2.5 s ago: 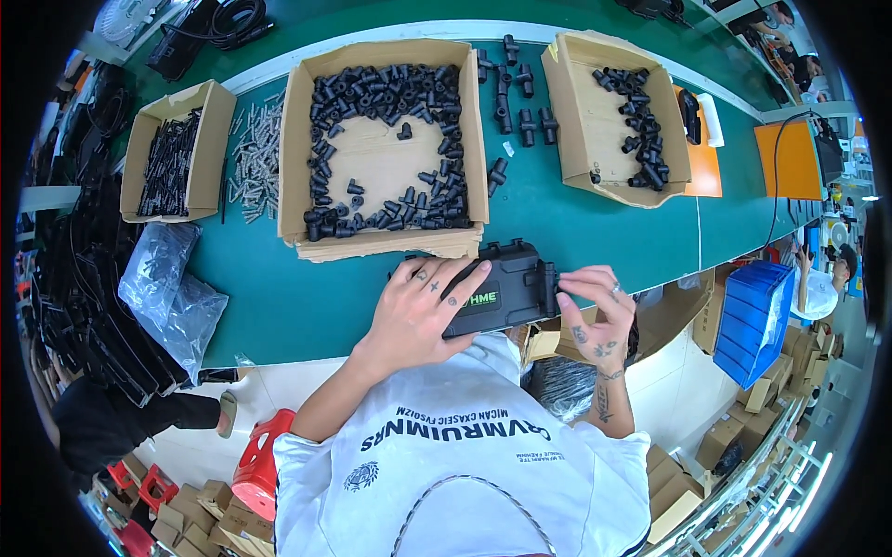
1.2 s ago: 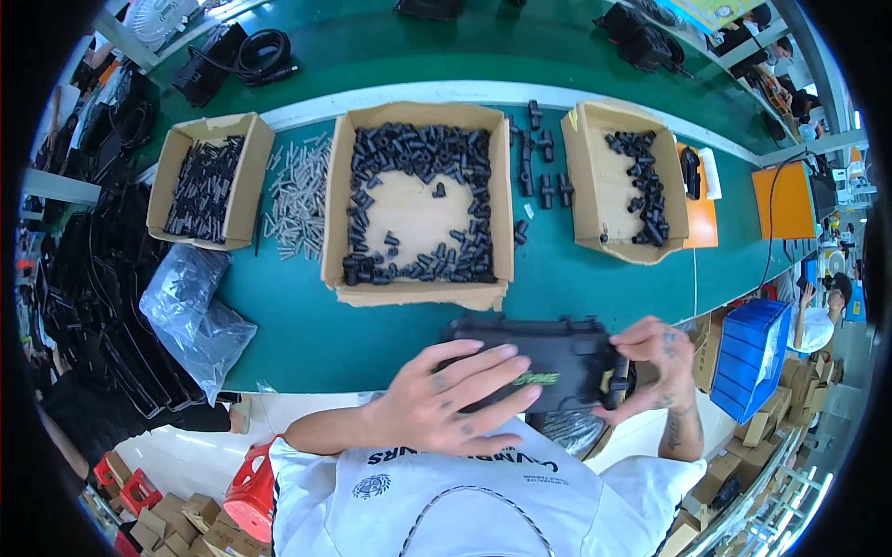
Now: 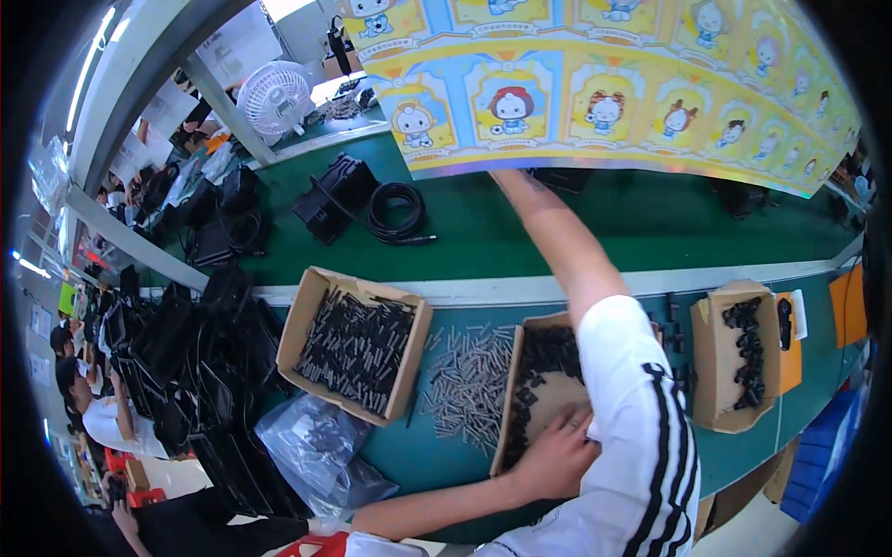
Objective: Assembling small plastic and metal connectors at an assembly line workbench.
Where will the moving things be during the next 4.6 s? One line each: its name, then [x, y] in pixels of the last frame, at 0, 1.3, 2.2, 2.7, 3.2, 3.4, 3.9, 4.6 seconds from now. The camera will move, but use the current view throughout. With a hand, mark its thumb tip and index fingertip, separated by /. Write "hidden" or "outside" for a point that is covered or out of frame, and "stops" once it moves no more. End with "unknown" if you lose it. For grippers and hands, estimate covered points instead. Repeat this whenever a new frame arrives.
black plastic housing with green logo: [557, 178] [586, 263] stops
thin black pin: hidden hidden [510, 461] [529, 467] [523, 474] [529, 485] [519, 474] hidden
left hand: [588, 467]/[603, 432] [395, 419]/[394, 422] [489, 481]/[503, 472] [527, 494]/[517, 486] [514, 486]/[514, 482] [528, 503]/[523, 498] [517, 498]/[509, 490] [372, 386]/[363, 378]
right hand: [458, 154]/[468, 138] [464, 365]/[455, 359] [547, 480]/[546, 470] [547, 482]/[549, 480] [533, 498]/[527, 495] [537, 500]/[542, 494] [530, 493]/[529, 478] [558, 467]/[557, 459]

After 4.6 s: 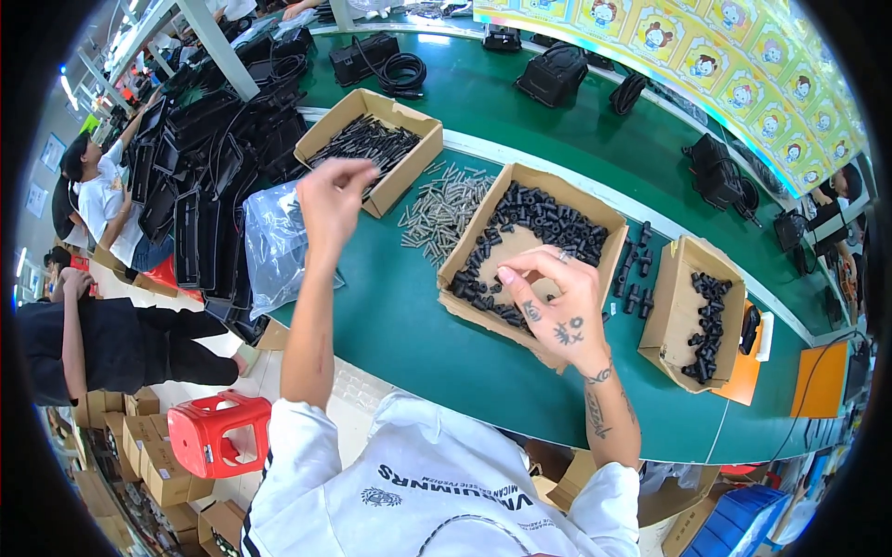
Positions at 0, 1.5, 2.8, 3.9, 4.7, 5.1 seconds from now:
thin black pin: hidden hidden [394, 230] [440, 301] [424, 300] [381, 205]
left hand: [371, 172]/[366, 163] [394, 240]/[395, 219] [377, 247]/[377, 235] [411, 294]/[422, 290] [411, 298]/[434, 296] [389, 217]/[392, 214]
right hand: [506, 276]/[508, 268] [448, 201]/[443, 200] [427, 225]/[426, 216] [462, 306]/[461, 291] [449, 332]/[445, 311] [458, 326]/[474, 321]

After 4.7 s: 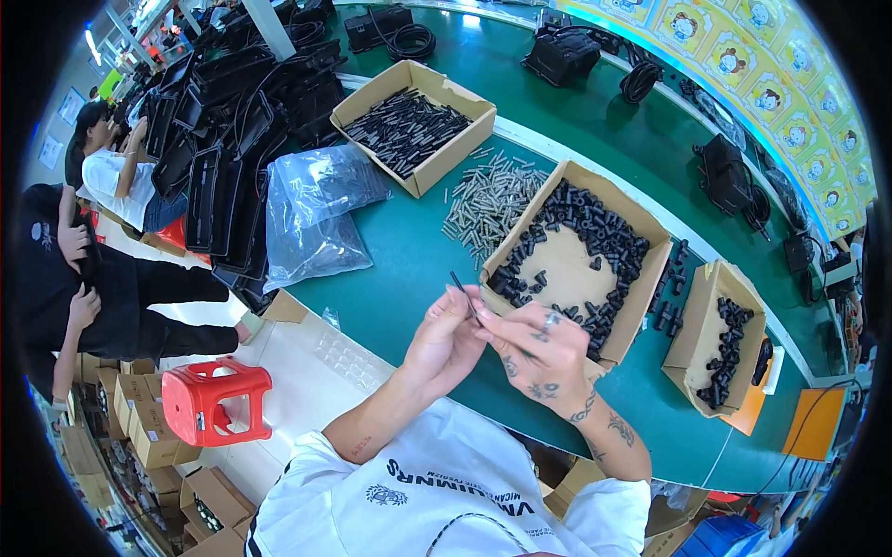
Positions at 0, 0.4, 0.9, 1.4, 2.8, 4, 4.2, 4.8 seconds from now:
thin black pin: [464, 295] [426, 186] hidden hidden hidden hidden hidden hidden
thin black pin: hidden hidden hidden hidden hidden [519, 355] [501, 360] [496, 348]
left hand: [449, 291]/[474, 291] [434, 200]/[437, 198] [408, 160]/[406, 156] [446, 221]/[450, 202] [420, 293]/[419, 260] [459, 295]/[456, 286] [461, 309]/[466, 301] [461, 331]/[469, 322]
right hand: [488, 332]/[488, 311] [496, 326]/[513, 322] [503, 198]/[502, 197] [470, 185]/[463, 179] [479, 175]/[474, 167] [531, 372]/[535, 369] [512, 375]/[517, 370] [505, 366]/[517, 356]

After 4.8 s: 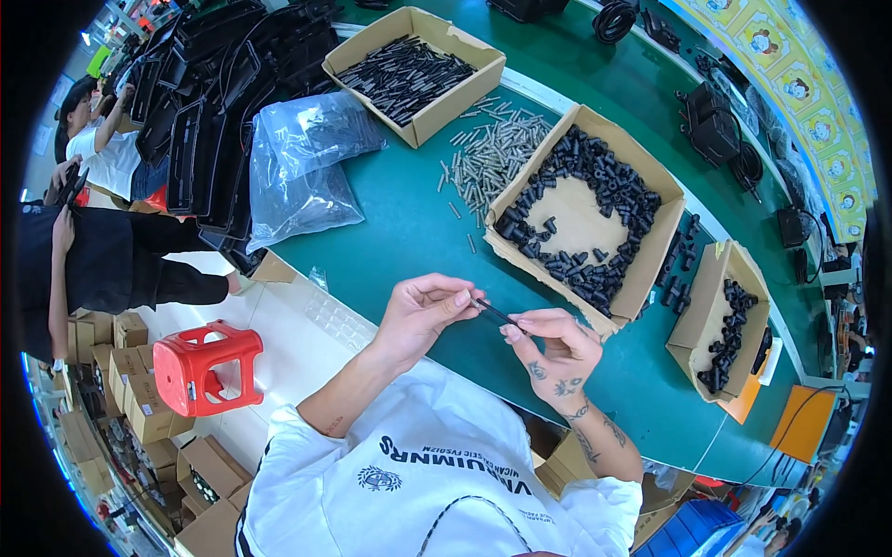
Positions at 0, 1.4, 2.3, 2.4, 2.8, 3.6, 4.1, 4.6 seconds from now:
small clear plastic bag with white label: [318, 131] [318, 131] [318, 131] [318, 131] [318, 131] [318, 131] [317, 133] [323, 187]
left hand: [459, 294]/[469, 284] [422, 270]/[431, 258] [482, 147]/[488, 138] [486, 211]/[491, 202] [495, 305]/[498, 301] [445, 87]/[438, 83] [277, 128]/[245, 124] [314, 185]/[309, 182]
right hand: [506, 335]/[520, 324] [497, 345]/[509, 339] [491, 340]/[480, 328] [493, 338]/[483, 326] [494, 334]/[486, 323] [467, 363]/[460, 354] stops

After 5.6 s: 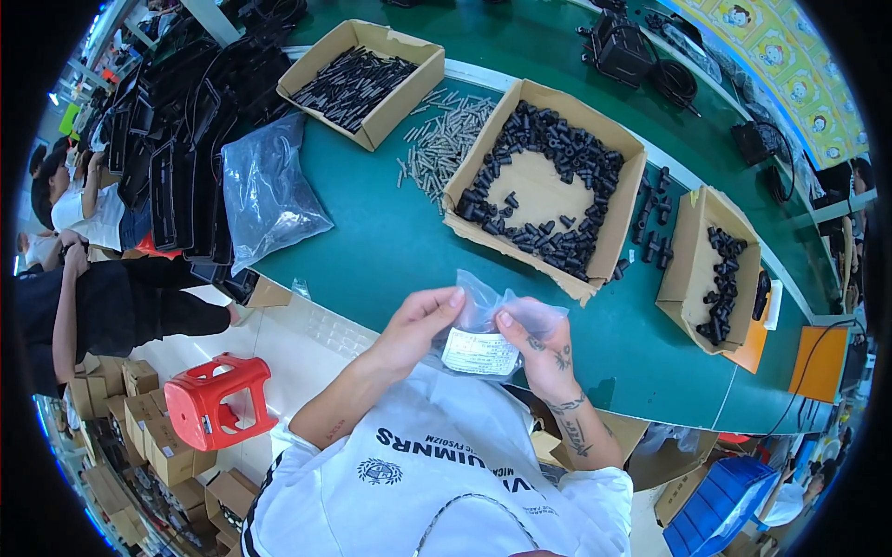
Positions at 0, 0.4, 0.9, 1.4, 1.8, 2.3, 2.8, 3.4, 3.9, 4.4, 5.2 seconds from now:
small clear plastic bag with white label: [488, 334] [485, 351] [494, 385] [499, 443] [502, 427] [533, 385] [528, 332] [504, 368] [505, 347] [501, 339] [383, 209]
bunch of thin black pins: hidden hidden hidden hidden hidden hidden hidden hidden [511, 349] [509, 327] [396, 254]
left hand: [457, 293]/[479, 307] [488, 345]/[491, 346] [500, 398]/[498, 401] [491, 477]/[515, 446] [502, 467]/[527, 437] [513, 420]/[485, 406] [537, 337]/[500, 301] [487, 396]/[476, 362] [480, 374]/[462, 347] [483, 366]/[497, 333] [375, 216]/[375, 192]
right hand: [502, 313]/[490, 318] [496, 332]/[487, 339] [510, 382]/[507, 394] [504, 435]/[524, 435] [499, 417]/[523, 424] [552, 383]/[575, 393] [523, 382]/[537, 340] [523, 418]/[560, 381] [512, 396]/[558, 378] [533, 381]/[539, 375] [385, 202]/[400, 186]

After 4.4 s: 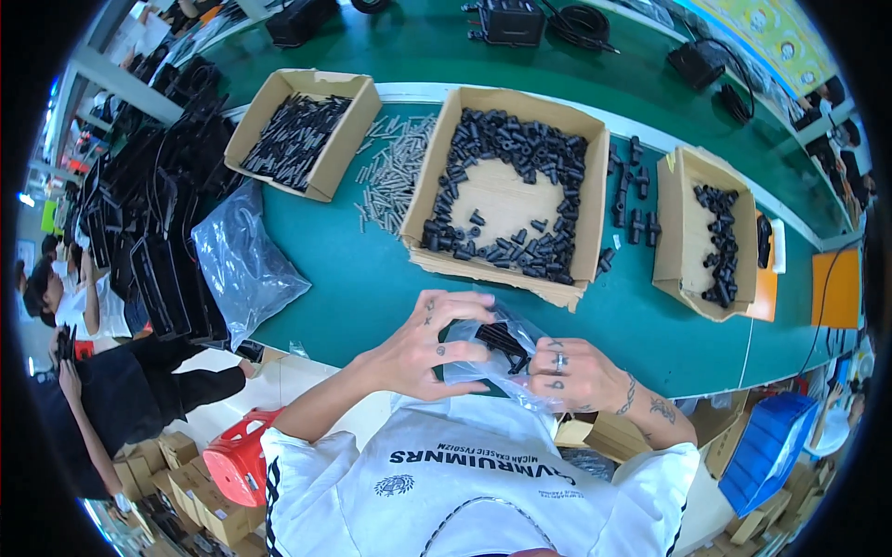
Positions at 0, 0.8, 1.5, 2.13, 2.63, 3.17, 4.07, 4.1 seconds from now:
small clear plastic bag with white label: [498, 355] [349, 261] [354, 193] [365, 194] [384, 189] [363, 176] [344, 146] [345, 145]
bunch of thin black pins: [502, 343] [371, 298] [372, 218] [378, 213] [402, 210] [391, 204] [369, 194] [369, 194]
left hand: [482, 389]/[486, 357] [343, 267]/[339, 240] [331, 201]/[352, 209] [332, 192]/[361, 203] [364, 295]/[337, 254] [352, 250]/[324, 219] [418, 226]/[337, 197] [418, 226]/[336, 198]
right hand: [537, 391]/[539, 387] [343, 258]/[356, 235] [342, 146]/[372, 146] [372, 134]/[383, 134] [375, 135]/[382, 126] [387, 225]/[380, 215] [349, 113]/[344, 106] [350, 110]/[346, 103]

